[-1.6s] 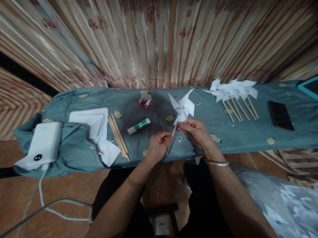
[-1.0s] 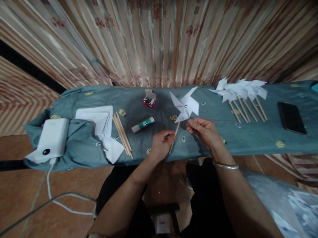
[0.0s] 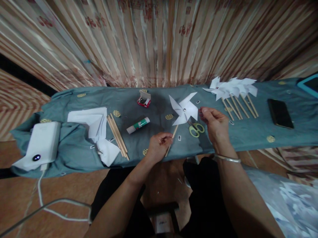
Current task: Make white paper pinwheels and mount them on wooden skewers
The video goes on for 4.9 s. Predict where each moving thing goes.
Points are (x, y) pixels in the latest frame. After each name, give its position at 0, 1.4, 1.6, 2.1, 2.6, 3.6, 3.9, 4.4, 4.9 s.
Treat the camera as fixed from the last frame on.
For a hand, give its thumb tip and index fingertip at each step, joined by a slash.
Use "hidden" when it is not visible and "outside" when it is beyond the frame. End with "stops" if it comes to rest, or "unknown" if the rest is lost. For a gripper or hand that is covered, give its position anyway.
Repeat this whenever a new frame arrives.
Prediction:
right hand: (202, 109)/(202, 111) (192, 115)/(194, 117) (189, 116)/(191, 119) (185, 118)/(188, 121) (183, 120)/(186, 123) (177, 123)/(180, 128) (181, 121)/(182, 126) (202, 111)/(202, 118) (199, 110)/(199, 110)

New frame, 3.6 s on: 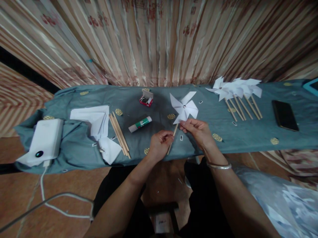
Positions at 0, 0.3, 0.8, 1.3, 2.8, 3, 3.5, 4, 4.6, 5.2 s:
right hand: (179, 122)/(182, 127) (183, 121)/(184, 126) (205, 111)/(204, 118) (202, 110)/(201, 110) (201, 111)/(199, 114) (200, 111)/(199, 114) (199, 113)/(198, 116) (197, 113)/(197, 117) (194, 115)/(195, 118) (192, 116)/(192, 119)

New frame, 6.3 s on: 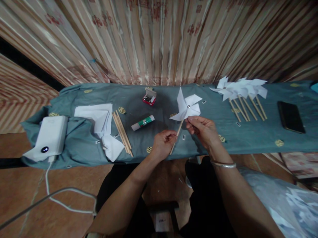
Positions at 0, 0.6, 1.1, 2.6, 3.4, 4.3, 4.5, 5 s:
white paper pinwheel on a wooden skewer: (186, 111) (188, 110) (188, 109) (193, 117) (191, 116) (219, 84) (220, 84) (219, 89)
left hand: (177, 138)/(179, 137) (177, 136)/(180, 135) (178, 135)/(179, 134) (179, 141)/(182, 141) (179, 140)/(182, 139) (190, 136)/(193, 134) (192, 138)/(196, 136) (190, 139)/(194, 137)
right hand: (187, 119)/(187, 122) (187, 121)/(185, 126) (188, 134)/(189, 138) (199, 122)/(199, 125) (188, 126)/(188, 131) (209, 104)/(211, 109) (218, 99)/(221, 101) unknown

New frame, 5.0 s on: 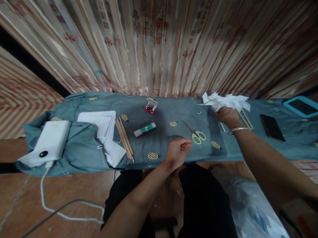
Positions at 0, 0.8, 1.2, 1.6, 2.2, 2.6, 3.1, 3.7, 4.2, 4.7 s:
square sheet of white paper: hidden hidden hidden hidden hidden hidden (105, 133) (106, 136) (140, 130) (173, 143)
left hand: (189, 145)/(193, 144) (187, 149)/(191, 147) (199, 188)/(196, 195) unknown

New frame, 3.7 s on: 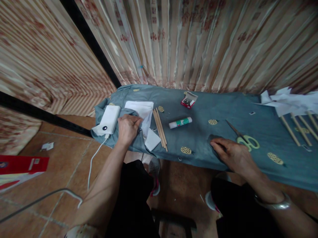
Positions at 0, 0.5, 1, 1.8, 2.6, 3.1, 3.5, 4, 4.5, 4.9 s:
square sheet of white paper: (145, 122) (181, 120) (210, 141) (210, 139) (204, 138) (203, 137) (204, 137) (208, 138) stops
left hand: (141, 119)/(142, 120) (183, 131)/(182, 130) (219, 161)/(214, 161) (210, 149)/(211, 146) (207, 166)/(213, 151) (207, 167)/(212, 151) (206, 168)/(209, 151) (196, 161)/(202, 151) (193, 160)/(198, 152) (192, 156)/(199, 148)
right hand: (213, 144)/(209, 144) (216, 142)/(211, 140) (226, 144)/(224, 135) (223, 146)/(220, 145) (211, 134)/(210, 136) (211, 133)/(210, 136) (210, 134)/(210, 131) (223, 140)/(224, 131) (229, 139)/(221, 132) (215, 139)/(214, 137)

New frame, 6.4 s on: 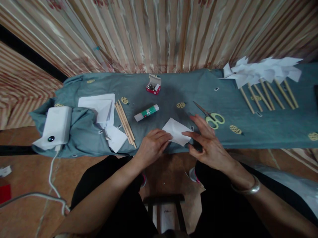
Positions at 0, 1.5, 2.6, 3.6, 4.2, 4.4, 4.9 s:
square sheet of white paper: (177, 132) (171, 129) (171, 128) (172, 130) (172, 129) (172, 131) (181, 129)
left hand: (171, 142)/(173, 138) (174, 151)/(177, 135) (175, 151)/(176, 134) (159, 152)/(162, 141) (157, 151)/(160, 143) (158, 148)/(160, 142) (174, 136)/(173, 142)
right hand: (188, 143)/(181, 136) (177, 125)/(177, 122) (177, 125)/(176, 120) (190, 130)/(187, 121) (184, 129)/(180, 126) (183, 130)/(182, 129) (197, 134)/(195, 134)

